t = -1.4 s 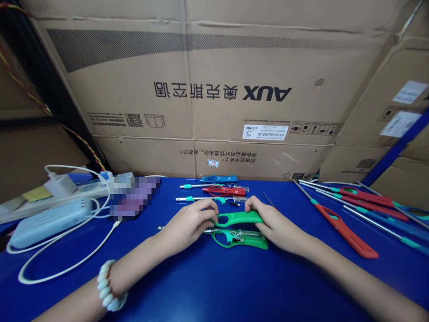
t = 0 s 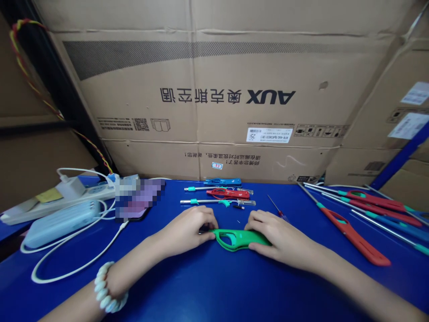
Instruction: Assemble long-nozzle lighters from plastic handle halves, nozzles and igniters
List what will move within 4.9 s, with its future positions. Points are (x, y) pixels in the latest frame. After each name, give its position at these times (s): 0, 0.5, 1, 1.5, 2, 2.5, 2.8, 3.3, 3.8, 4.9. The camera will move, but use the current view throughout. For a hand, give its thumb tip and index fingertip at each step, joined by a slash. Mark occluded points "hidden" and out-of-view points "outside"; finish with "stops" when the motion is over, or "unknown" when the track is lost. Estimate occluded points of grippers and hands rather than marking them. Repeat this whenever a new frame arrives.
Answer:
green handle cover half: (240, 238) (241, 239) (241, 240) (239, 231) (236, 225) (239, 241) (239, 224) (250, 210) (244, 223) (240, 237)
green lighter body with nozzle: (227, 241) (227, 243) (227, 243) (227, 235) (225, 229) (227, 239) (227, 223) (241, 207) (233, 221) (231, 237)
left hand: (215, 235)/(218, 234) (216, 235)/(218, 236) (214, 236)/(217, 237) (221, 237)/(222, 236) (221, 225)/(214, 228) (235, 237)/(228, 240) (224, 226)/(228, 213) (200, 201)/(202, 195) (216, 217)/(216, 219) (227, 236)/(220, 241)
right hand: (250, 245)/(247, 237) (250, 247)/(246, 239) (250, 250)/(248, 239) (248, 238)/(246, 232) (247, 231)/(247, 232) (248, 249)/(245, 248) (251, 233)/(250, 232) (260, 219)/(258, 217) (255, 231)/(254, 230) (247, 241)/(249, 238)

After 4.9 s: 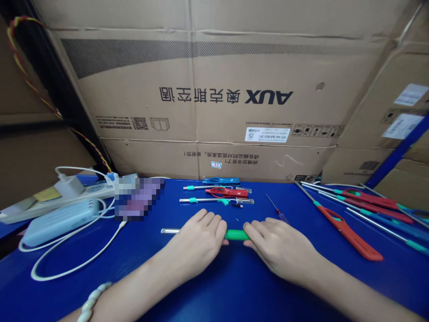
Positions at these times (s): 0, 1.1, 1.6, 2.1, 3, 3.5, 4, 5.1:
green handle cover half: (237, 234) (237, 233) (236, 239) (235, 246) (233, 241) (234, 242) (232, 239) (234, 244)
green lighter body with nozzle: (229, 234) (225, 230) (214, 236) (209, 242) (200, 241) (201, 242) (198, 241) (202, 243)
small purple-handled screwdriver: (277, 209) (277, 209) (277, 209) (277, 209) (277, 209) (277, 209) (276, 210) (265, 214)
tiny screw: (237, 219) (237, 219) (237, 219) (239, 222) (238, 234) hidden hidden hidden
left hand: (225, 233)/(218, 239) (221, 230)/(214, 233) (226, 240)/(229, 237) (233, 255)/(228, 245) (231, 241)/(231, 240) (231, 243)/(231, 242) (231, 239)/(231, 239) (232, 253)/(235, 242)
right hand: (245, 238)/(247, 235) (243, 240)/(242, 237) (247, 219)/(243, 225) (243, 223)/(240, 227) (239, 230)/(243, 241) (238, 236)/(239, 233) (286, 212)/(275, 201) (258, 212)/(255, 218)

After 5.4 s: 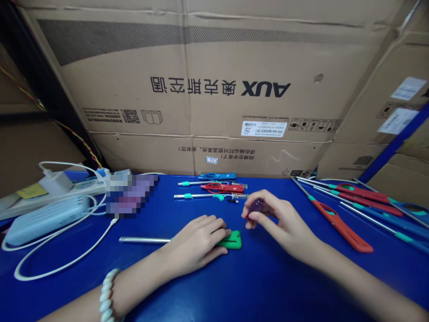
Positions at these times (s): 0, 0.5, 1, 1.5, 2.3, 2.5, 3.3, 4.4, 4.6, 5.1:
green handle cover half: (229, 240) (236, 248) stops
green lighter body with nozzle: (196, 240) (201, 247) stops
small purple-handled screwdriver: (255, 210) (253, 216) (256, 218) (255, 228) (255, 220) (254, 219) (254, 221) (253, 223) (251, 219) (255, 224)
left hand: (229, 248)/(231, 237) (229, 257)/(240, 244) stops
right hand: (250, 211)/(247, 209) (255, 212)/(244, 203) (250, 216)/(245, 203) (251, 223)/(242, 219) (255, 207)/(245, 204) (258, 210)/(236, 200) (256, 218)/(237, 201) (248, 224)/(244, 220) (254, 219)/(237, 210) (256, 220)/(240, 217)

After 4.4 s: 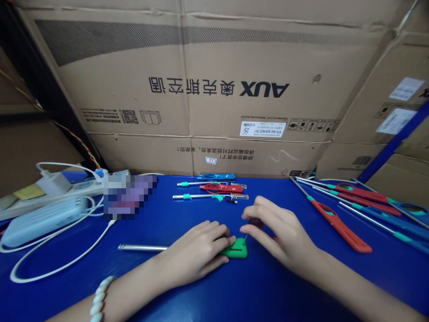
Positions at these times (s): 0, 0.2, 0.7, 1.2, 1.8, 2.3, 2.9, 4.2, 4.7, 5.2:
green handle cover half: (235, 249) (236, 249) (236, 249) (236, 249) (236, 250) (237, 248) (215, 243) (329, 231) (334, 231) (336, 229)
green lighter body with nozzle: (200, 248) (200, 249) (200, 249) (200, 248) (201, 249) (204, 247) (227, 241) (318, 217) (322, 218) (323, 216)
small purple-handled screwdriver: (251, 224) (249, 220) (253, 224) (248, 224) (254, 223) (260, 211) (237, 238) hidden hidden hidden
left hand: (228, 258)/(236, 245) (228, 257)/(237, 244) (227, 259)/(236, 245) (226, 258)/(236, 245) (228, 257)/(237, 245) (220, 254)/(242, 241) (212, 220)/(222, 214) (209, 222)/(220, 221) (209, 220)/(219, 220) (207, 213)/(214, 214)
right hand: (246, 224)/(243, 221) (252, 219)/(235, 211) (254, 221)/(238, 218) (251, 227)/(237, 220) (248, 225)/(249, 228) (257, 204)/(257, 206) (230, 262)/(220, 243) (297, 198)/(298, 192) (303, 199)/(308, 196) unknown

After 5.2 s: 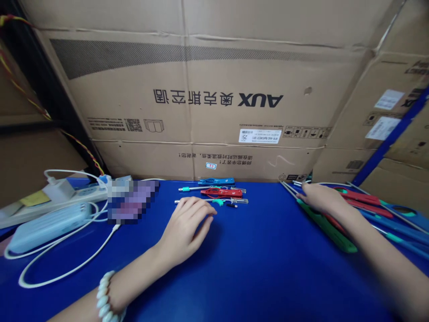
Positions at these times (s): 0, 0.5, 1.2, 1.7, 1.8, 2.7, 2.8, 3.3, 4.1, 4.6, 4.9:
red handle half: (223, 191) (223, 191) (223, 191) (226, 189) (226, 190) (220, 210) (219, 210) (223, 211) stops
red handle half: (225, 195) (225, 195) (225, 195) (224, 193) (224, 194) (225, 232) stops
metal nozzle with teal trigger and igniter: (206, 200) (206, 200) (206, 200) (207, 197) (207, 198) (197, 242) stops
small clear gas tank: (240, 201) (240, 201) (240, 201) (240, 201) (240, 201) (240, 201) (240, 201) (255, 229) (257, 220) (254, 210) (237, 210)
left hand: (210, 217)/(216, 218) (201, 211)/(206, 209) (208, 204)/(213, 200) (215, 199)/(214, 200) (216, 199)/(215, 202) (210, 242)/(212, 245) (210, 244)/(212, 247) (213, 247)/(214, 245) (233, 209)/(236, 213) (225, 199)/(227, 204) (216, 212)/(217, 218)

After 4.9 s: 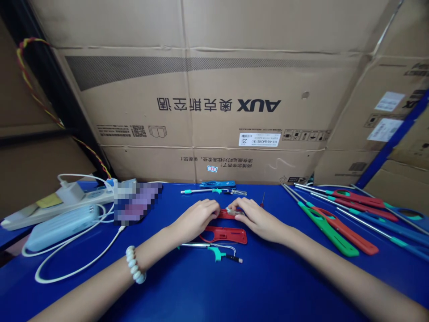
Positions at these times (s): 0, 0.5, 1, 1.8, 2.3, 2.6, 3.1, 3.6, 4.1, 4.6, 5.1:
small clear gas tank: (235, 212) (234, 210) (233, 210) (240, 212) (238, 213) (243, 228) (245, 247) (248, 249) (249, 252) (243, 247) (238, 238)
left hand: (216, 214)/(217, 220) (215, 215)/(216, 222) (215, 216)/(216, 222) (217, 211)/(218, 216) (229, 220)/(225, 223) (230, 226)/(226, 224) (239, 239)/(230, 240) (240, 238)/(238, 251) (240, 241)/(238, 259) (238, 238)/(235, 255) (233, 234)/(228, 251)
right hand: (235, 215)/(232, 216) (235, 212)/(234, 214) (235, 213)/(234, 215) (241, 216)/(239, 218) (240, 220)/(237, 219) (242, 230)/(240, 229) (240, 242)/(236, 247) (242, 242)/(234, 246) (244, 245)/(238, 248) (242, 249)/(238, 249) (241, 239)/(236, 241)

